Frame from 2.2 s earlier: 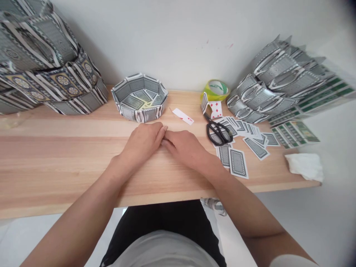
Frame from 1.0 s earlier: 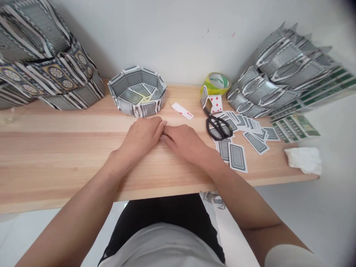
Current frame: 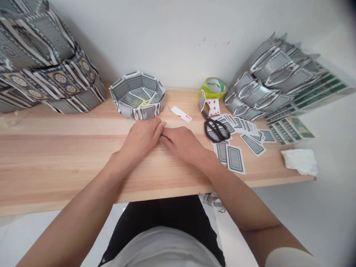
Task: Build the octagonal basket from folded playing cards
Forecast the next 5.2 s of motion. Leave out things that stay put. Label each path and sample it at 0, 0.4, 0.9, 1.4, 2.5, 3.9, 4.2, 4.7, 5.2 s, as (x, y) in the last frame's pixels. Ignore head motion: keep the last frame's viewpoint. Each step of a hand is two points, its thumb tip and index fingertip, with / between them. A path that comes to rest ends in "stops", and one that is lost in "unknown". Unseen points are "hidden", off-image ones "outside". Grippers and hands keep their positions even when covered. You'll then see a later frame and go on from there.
left hand: (164, 124)/(158, 136) (163, 125)/(158, 135) (164, 128)/(159, 137) (164, 124)/(159, 134) (162, 119)/(163, 127) (163, 121)/(160, 132) stops

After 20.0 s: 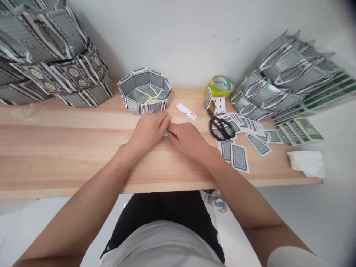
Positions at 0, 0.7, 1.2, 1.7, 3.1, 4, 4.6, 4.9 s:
folded playing card: (166, 133) (166, 134) (167, 136) (166, 139) (166, 140) (166, 141) (166, 142) (166, 138)
left hand: (170, 118)/(166, 130) (170, 118)/(166, 130) (170, 121)/(166, 131) (171, 123)/(166, 133) (171, 123)/(167, 134) (171, 125)/(166, 135) (171, 125)/(166, 135) (172, 122)/(168, 133)
right hand: (169, 131)/(168, 135) (170, 132)/(168, 136) (168, 135)/(169, 139) (168, 137)/(169, 140) (168, 139)/(170, 141) (168, 141)/(169, 144) (167, 139)/(169, 143) (167, 136)/(169, 139)

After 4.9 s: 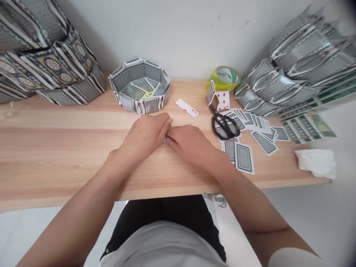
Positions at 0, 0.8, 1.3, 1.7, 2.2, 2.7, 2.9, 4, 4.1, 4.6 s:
left hand: (170, 122)/(166, 133) (168, 116)/(166, 129) (167, 115)/(167, 127) (167, 116)/(165, 129) (167, 122)/(163, 133) (166, 129)/(162, 138) (166, 128)/(163, 136) (168, 118)/(165, 129) stops

